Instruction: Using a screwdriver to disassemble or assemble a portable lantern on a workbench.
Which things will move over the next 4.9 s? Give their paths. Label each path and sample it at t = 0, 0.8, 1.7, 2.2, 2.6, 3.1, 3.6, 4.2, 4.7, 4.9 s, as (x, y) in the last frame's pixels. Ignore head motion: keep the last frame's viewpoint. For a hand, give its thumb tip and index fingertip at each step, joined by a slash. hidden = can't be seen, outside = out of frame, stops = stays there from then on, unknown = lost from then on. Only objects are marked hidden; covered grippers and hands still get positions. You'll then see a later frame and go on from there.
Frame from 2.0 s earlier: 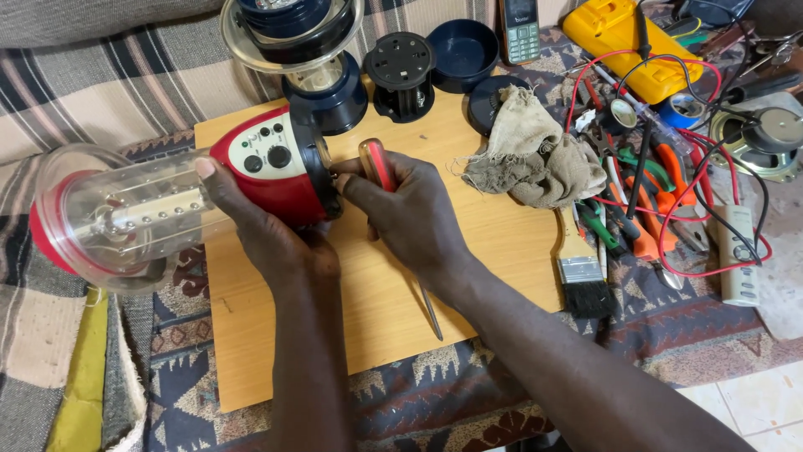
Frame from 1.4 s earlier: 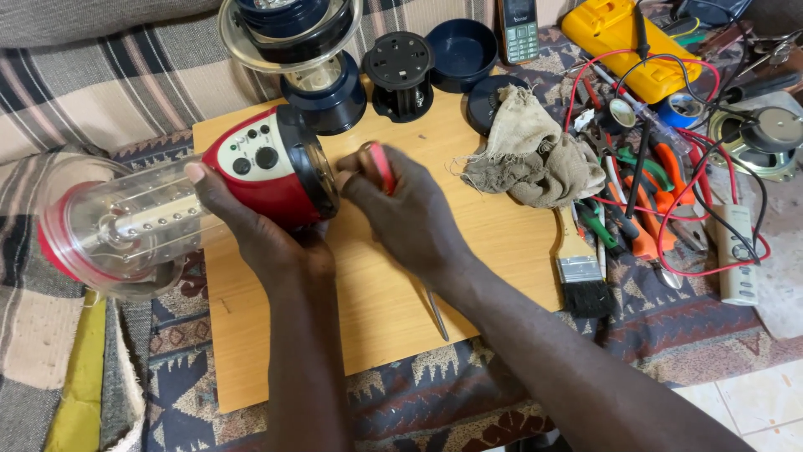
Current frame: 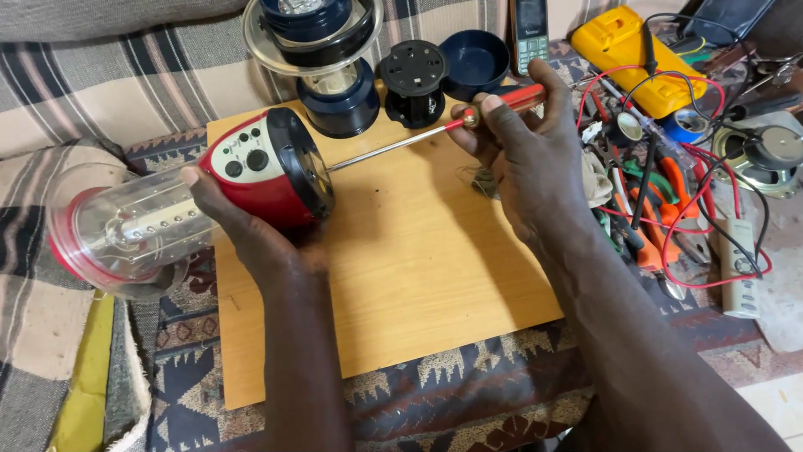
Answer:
red-handled screwdriver: (445, 127) (434, 131) (438, 128) (433, 129) (432, 129) (437, 130) (430, 131) stops
right hand: (490, 102)/(530, 65) (483, 105)/(522, 64) (489, 101)/(528, 61) (483, 101)/(524, 57) (482, 101)/(525, 57) (486, 101)/(529, 59) (479, 103)/(518, 62) (481, 103)/(520, 63) (480, 102)/(519, 61) (473, 103)/(513, 71)

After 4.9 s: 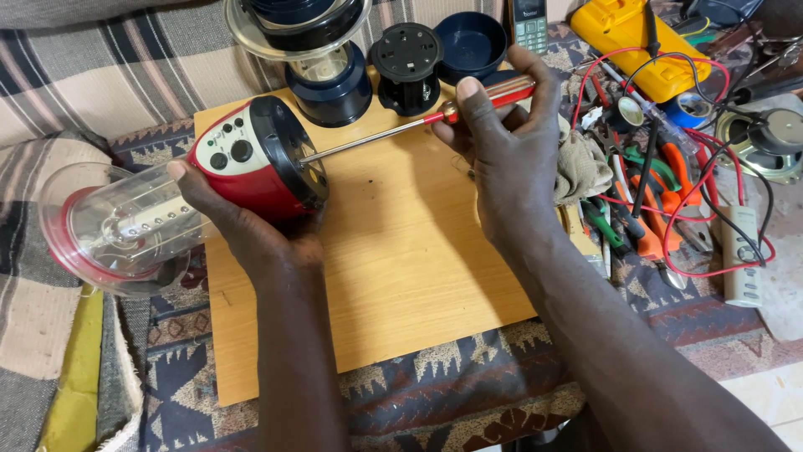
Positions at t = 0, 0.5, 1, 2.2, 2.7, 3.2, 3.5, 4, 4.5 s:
red lantern with clear globe: (193, 190) (193, 186) (206, 172) (217, 155) (221, 158) (212, 168) (211, 173) (204, 169) (206, 164)
red-handled screwdriver: (422, 122) (474, 156) (404, 185) (425, 203) (417, 206) (414, 215) (412, 219) (414, 215) (407, 211)
left hand: (176, 178)/(222, 140) (180, 174)/(225, 142) (197, 161)/(261, 116) (222, 143)/(282, 112) (229, 144)/(286, 110) (220, 154)/(285, 130) (215, 155)/(267, 125) (195, 158)/(259, 118) (198, 150)/(267, 117)
right hand: (466, 88)/(508, 54) (497, 85)/(499, 51) (357, 183)/(352, 146) (366, 188)/(368, 158) (369, 167)/(375, 150) (368, 174)/(377, 159) (363, 185)/(377, 162) (358, 171)/(357, 163) (344, 190)/(350, 191)

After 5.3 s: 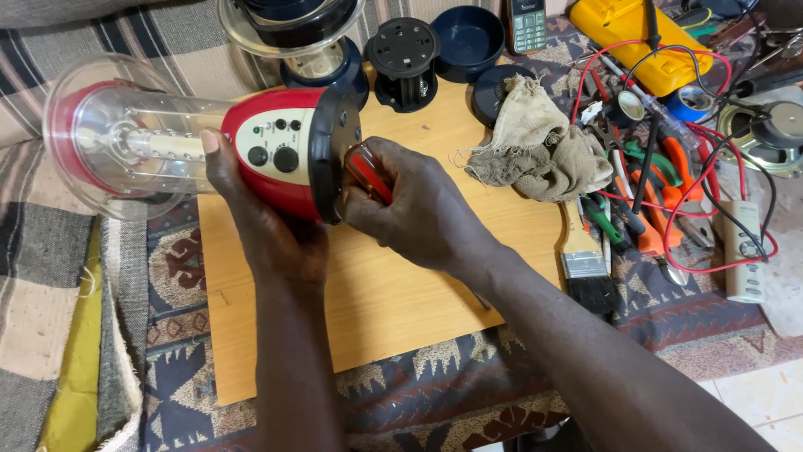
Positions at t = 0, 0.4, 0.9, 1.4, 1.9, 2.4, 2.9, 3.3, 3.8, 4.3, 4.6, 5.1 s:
red lantern with clear globe: (211, 147) (197, 136) (210, 134) (202, 142) (197, 141) (194, 142) (200, 141) (207, 141) (196, 141) (200, 141) (179, 150) (185, 173)
red-handled screwdriver: (401, 213) (406, 252) (393, 259) (388, 258) (396, 261) (398, 256) (406, 249) (412, 258) (405, 254) (406, 250) (428, 226) (470, 122)
left hand: (208, 138)/(276, 106) (235, 136)/(209, 121) (258, 132)/(212, 120) (223, 132)/(251, 124) (215, 132)/(256, 121) (210, 130)/(255, 114) (220, 130)/(262, 118) (239, 132)/(239, 121) (214, 129)/(250, 111) (217, 130)/(260, 108) (177, 150)/(237, 111) (182, 165)/(225, 122)
right hand: (353, 201)/(372, 199) (371, 198)/(359, 189) (354, 200)/(343, 189) (345, 201)/(342, 192) (346, 198)/(342, 188) (339, 203)/(345, 181) (345, 201)/(368, 199) (346, 199)/(367, 208) (344, 200)/(364, 191) (348, 203)/(371, 197) (425, 132)/(411, 148) (482, 112)/(475, 110)

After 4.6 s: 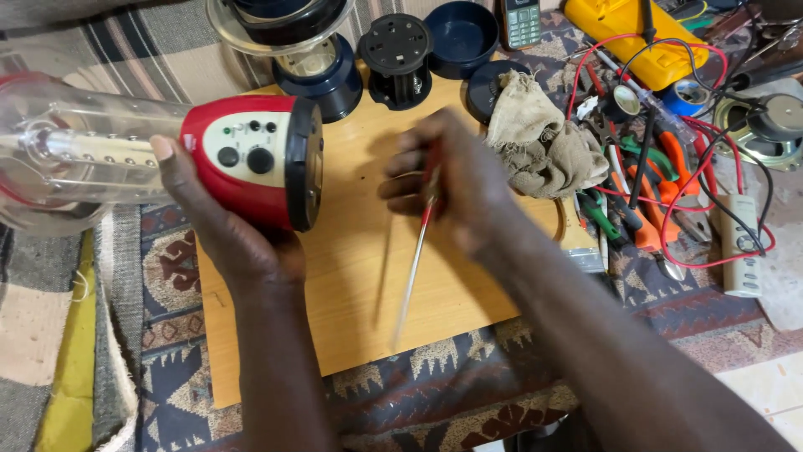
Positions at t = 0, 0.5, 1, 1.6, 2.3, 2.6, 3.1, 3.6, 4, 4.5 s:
red lantern with clear globe: (166, 153) (173, 176) (200, 176) (202, 177) (203, 178) (203, 179) (203, 179) (205, 178) (188, 177) (203, 163)
red-handled screwdriver: (423, 226) (463, 120) (459, 111) (452, 113) (449, 112) (449, 110) (444, 107) (443, 108) (455, 108) (402, 184)
long thin metal screw: hidden hidden hidden hidden hidden hidden hidden hidden (326, 159) (343, 163)
left hand: (162, 154)/(226, 112) (167, 168)/(215, 124) (188, 161)/(238, 114) (186, 162)/(238, 115) (188, 163)/(239, 117) (188, 163)/(237, 120) (191, 167)/(237, 124) (192, 165)/(234, 127) (184, 163)/(226, 121) (198, 155)/(255, 111)
right hand: (418, 131)/(404, 147) (475, 110)/(469, 107) (442, 102)/(466, 90) (437, 106)/(456, 95) (434, 103)/(456, 96) (436, 100)/(458, 97) (433, 106)/(457, 80) (434, 111)/(447, 83) (452, 100)/(451, 78) (349, 172)/(352, 174)

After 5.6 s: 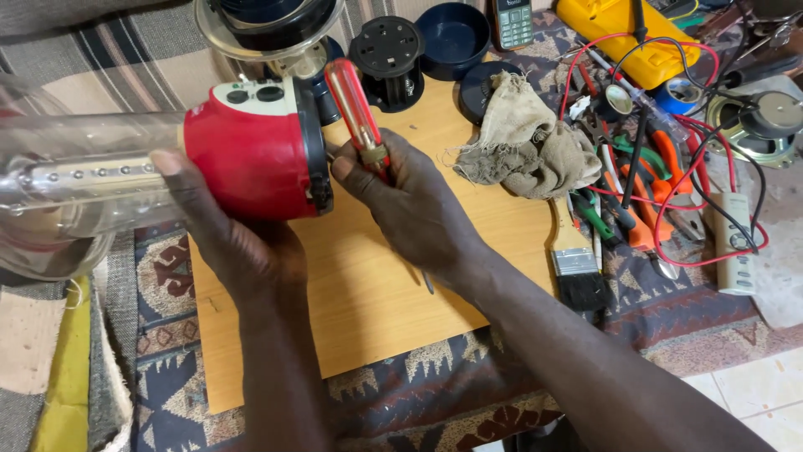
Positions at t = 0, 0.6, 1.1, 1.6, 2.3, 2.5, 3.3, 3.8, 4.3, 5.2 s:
red lantern with clear globe: (169, 167) (179, 180) (179, 185) (178, 191) (179, 189) (180, 189) (181, 188) (183, 189) (182, 188) (174, 191)
red-handled screwdriver: (383, 176) (396, 184) (376, 199) (375, 204) (372, 207) (371, 205) (371, 210) (374, 208) (367, 211) (365, 228)
long thin metal screw: (330, 153) (334, 172) (304, 194) (299, 203) hidden hidden hidden hidden hidden hidden
left hand: (159, 167)/(200, 104) (152, 175)/(200, 136) (149, 178)/(212, 132) (153, 180)/(207, 137) (159, 178)/(207, 141) (158, 177)/(208, 144) (159, 176)/(212, 141) (160, 176)/(209, 140) (162, 176)/(212, 141) (157, 176)/(198, 152)
right hand: (338, 162)/(346, 177) (357, 167)/(340, 163) (318, 194)/(313, 191) (312, 200)/(312, 197) (311, 197)/(316, 202) (311, 197)/(319, 199) (310, 201)/(312, 198) (313, 198)/(330, 209) (313, 196)/(331, 213) (313, 189)/(322, 211)

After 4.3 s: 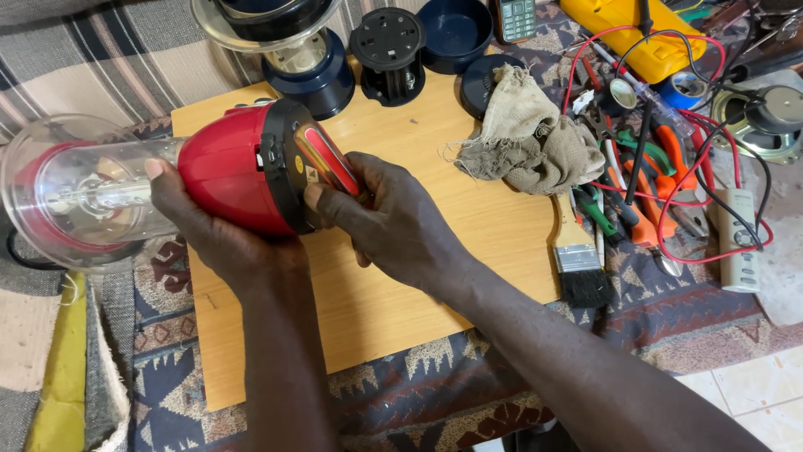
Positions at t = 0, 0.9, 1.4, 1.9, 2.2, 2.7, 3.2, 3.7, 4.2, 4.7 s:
red lantern with clear globe: (177, 182) (169, 185) (161, 176) (166, 178) (168, 176) (167, 177) (146, 178) (119, 196) (129, 198) (131, 202)
red-handled screwdriver: (366, 206) (365, 224) (369, 221) (373, 219) (375, 217) (373, 218) (412, 187) (441, 113) (380, 133) (365, 129)
left hand: (156, 169)/(207, 133) (151, 169)/(193, 145) (148, 170)/(218, 127) (150, 167)/(204, 128) (151, 166)/(202, 126) (141, 172)/(212, 126) (108, 186)/(172, 119) (82, 192)/(126, 140) (93, 188)/(142, 142) (97, 194)/(144, 144)
right hand: (312, 190)/(330, 208) (311, 183)/(321, 205) (320, 178)/(323, 197) (311, 188)/(323, 204) (312, 186)/(320, 203) (305, 193)/(321, 205) (389, 182)/(407, 186) (506, 45)/(490, 72) (449, 94)/(470, 49) (432, 102)/(457, 44)

